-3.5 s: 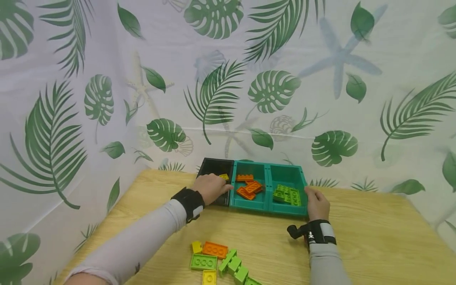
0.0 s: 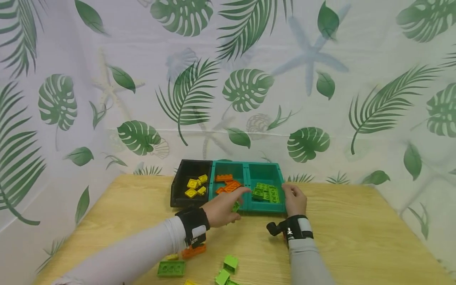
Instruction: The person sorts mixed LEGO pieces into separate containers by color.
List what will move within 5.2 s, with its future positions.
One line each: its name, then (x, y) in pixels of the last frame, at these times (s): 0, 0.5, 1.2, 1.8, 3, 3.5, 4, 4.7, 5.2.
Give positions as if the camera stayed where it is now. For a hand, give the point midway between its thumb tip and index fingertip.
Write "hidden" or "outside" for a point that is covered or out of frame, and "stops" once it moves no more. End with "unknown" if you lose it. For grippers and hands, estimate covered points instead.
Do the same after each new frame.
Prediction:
long orange LEGO plate: (194, 251) (194, 251) (194, 251) (194, 251) (194, 251) (196, 250) (221, 179) (227, 180) (226, 184)
left hand: (253, 200) (268, 192) (274, 183) (193, 171) (190, 180) stops
right hand: (286, 181) (287, 182) (286, 182) (286, 181) (229, 197) (206, 245) (224, 185) (232, 177) (232, 229)

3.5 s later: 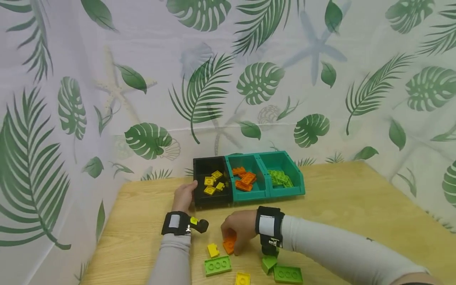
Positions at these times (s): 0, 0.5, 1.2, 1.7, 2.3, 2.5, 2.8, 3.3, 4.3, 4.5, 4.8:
long orange LEGO plate: (229, 244) (240, 172) (241, 173) (245, 176) stops
small green LEGO brick: (270, 251) (270, 251) (270, 251) (270, 251) (270, 228) (268, 209) (270, 203) hidden hidden (282, 170) (282, 170)
right hand: (238, 237) (244, 178) (245, 170) (263, 217) (273, 226) (268, 208) (266, 204) (281, 170) (274, 171) (263, 191) (257, 236)

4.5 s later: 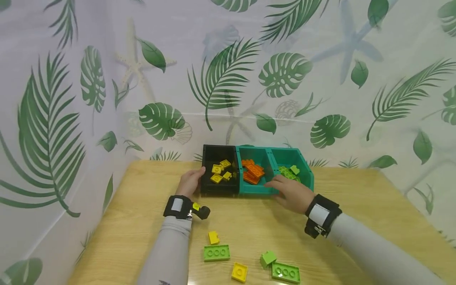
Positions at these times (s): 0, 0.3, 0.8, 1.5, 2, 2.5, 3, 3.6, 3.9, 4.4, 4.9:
small green LEGO brick: (268, 259) (268, 259) (266, 239) (290, 172) hidden hidden hidden hidden hidden hidden hidden
small yellow LEGO brick: (214, 237) (214, 237) (214, 237) (214, 237) (214, 237) (214, 237) (231, 232) (222, 191) (218, 174) (220, 166) (226, 163)
right hand: (272, 188) (262, 232) (271, 236) (294, 177) (290, 168) (229, 222) (236, 225) (232, 192) (229, 178) (226, 176) (222, 242)

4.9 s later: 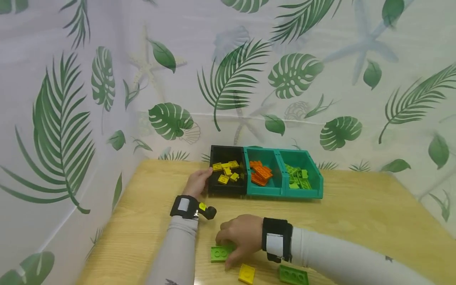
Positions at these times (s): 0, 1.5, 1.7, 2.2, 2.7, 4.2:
long green LEGO plate: (223, 253) (300, 178) stops
square yellow LEGO plate: (247, 273) (247, 273) (247, 273) (247, 273) (247, 273) (236, 177)
right hand: (230, 243) (309, 158) (316, 162) (318, 168) stops

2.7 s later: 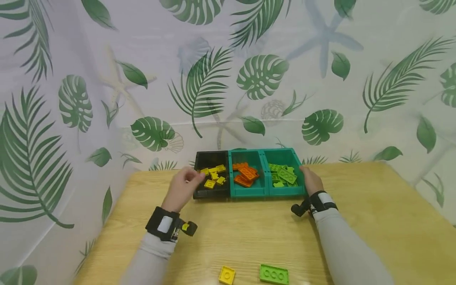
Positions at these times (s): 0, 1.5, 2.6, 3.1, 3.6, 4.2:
square yellow LEGO plate: (227, 276) (222, 180) (217, 179) stops
long green LEGO plate: (274, 275) (274, 275) (275, 272) (279, 241) hidden hidden

